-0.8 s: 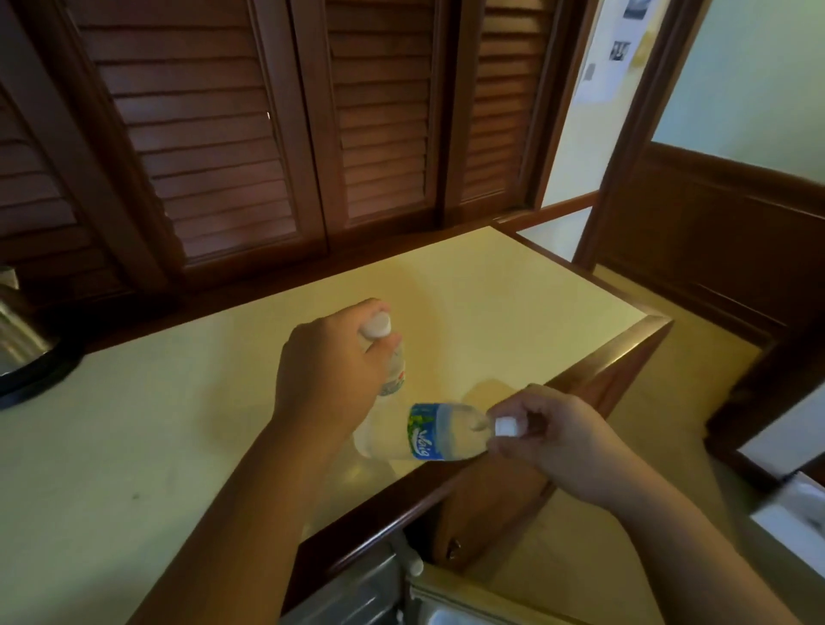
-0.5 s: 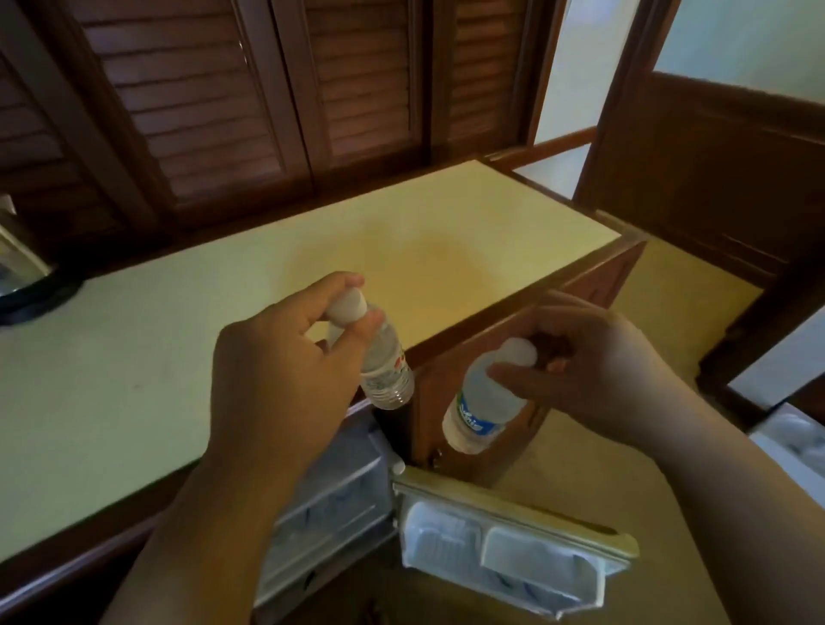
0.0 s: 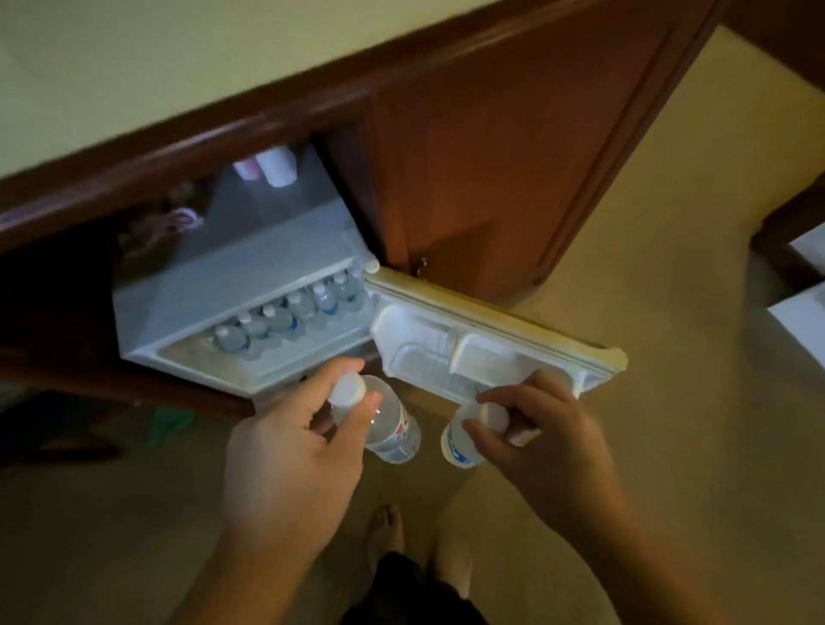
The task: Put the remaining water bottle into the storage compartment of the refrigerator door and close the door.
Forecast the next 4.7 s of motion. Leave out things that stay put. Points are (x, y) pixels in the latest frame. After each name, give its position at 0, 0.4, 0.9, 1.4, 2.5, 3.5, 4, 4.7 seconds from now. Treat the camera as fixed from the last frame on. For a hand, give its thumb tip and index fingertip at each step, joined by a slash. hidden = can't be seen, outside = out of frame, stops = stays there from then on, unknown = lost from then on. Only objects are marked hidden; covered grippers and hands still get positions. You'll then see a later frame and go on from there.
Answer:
clear water bottle with white and red label: (380, 419) (379, 430) (358, 434) (352, 406) (403, 354) (429, 357) (440, 368) (437, 364)
water bottle with blue and green label: (468, 433) (433, 422) (406, 366) (421, 369) (447, 367) (458, 382) stops
left hand: (380, 399)/(372, 365) (380, 430)/(376, 414) (362, 440)/(358, 424) (361, 414)/(359, 397) (413, 351)/(410, 340) (436, 355)/(436, 345) (446, 365)/(448, 351) (414, 401)/(410, 374)
right hand: (467, 434)/(474, 408) (433, 425)/(440, 407) (410, 376)/(410, 357) (426, 383)/(428, 363) (448, 364)/(467, 365) (455, 402)/(463, 398) (446, 429)/(459, 420) (452, 406)/(465, 384)

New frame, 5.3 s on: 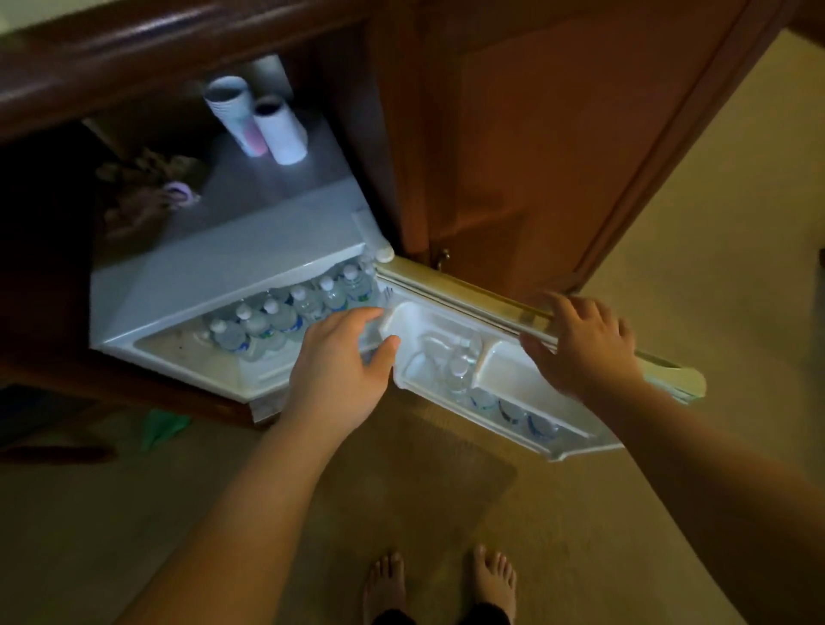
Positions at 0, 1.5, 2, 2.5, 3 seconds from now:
mini refrigerator door: (522, 361) (355, 415) (296, 387) (284, 349) (288, 331)
left hand: (393, 337)/(379, 307) (182, 328)/(155, 302) (163, 323)/(148, 304) stops
right hand: (520, 329)/(542, 294) (308, 452)/(362, 409) (195, 432)/(279, 381) (185, 406)/(245, 349) (225, 391)/(207, 322)

